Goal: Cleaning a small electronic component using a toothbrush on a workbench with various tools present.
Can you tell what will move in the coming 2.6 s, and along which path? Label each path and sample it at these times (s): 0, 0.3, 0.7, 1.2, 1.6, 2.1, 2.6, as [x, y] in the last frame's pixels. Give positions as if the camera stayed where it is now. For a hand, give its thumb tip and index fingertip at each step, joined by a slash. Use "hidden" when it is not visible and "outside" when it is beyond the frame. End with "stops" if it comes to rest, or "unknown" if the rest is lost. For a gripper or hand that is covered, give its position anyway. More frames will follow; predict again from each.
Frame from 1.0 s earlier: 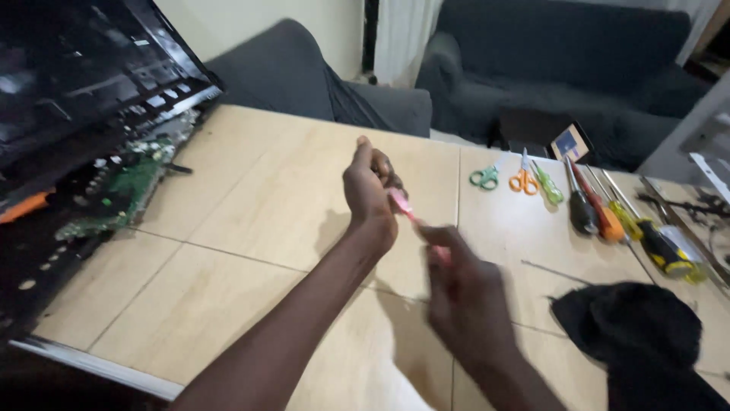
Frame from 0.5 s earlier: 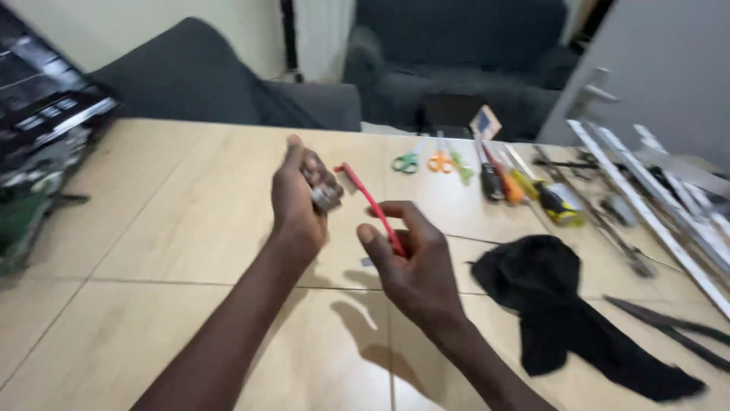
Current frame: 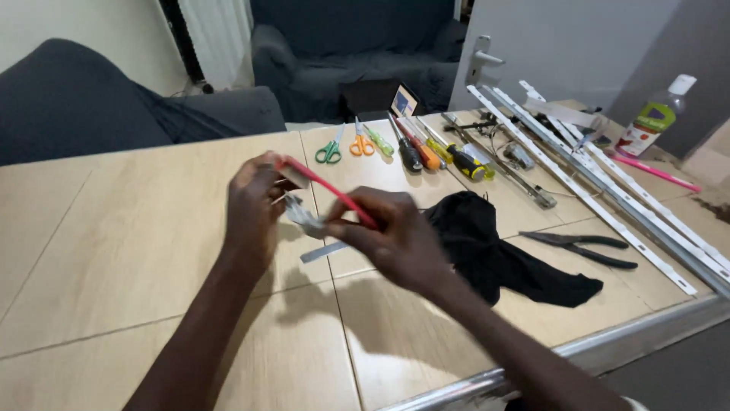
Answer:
red toothbrush: [333, 191] [489, 156] [551, 154] [579, 153] [404, 163] [321, 213] [333, 216]
small grey electronic component: [303, 217] [460, 169] [532, 163] [537, 172] hidden hidden hidden
left hand: [275, 152]/[286, 159] [245, 147]/[265, 164] [268, 157]/[286, 181] [273, 162]/[290, 187] [261, 171]/[256, 161] outside outside
right hand: [328, 232]/[328, 223] [486, 179]/[481, 171] [569, 176]/[556, 165] [573, 175]/[575, 164] [405, 190]/[406, 187] [341, 239]/[332, 224] [362, 259]/[352, 229]

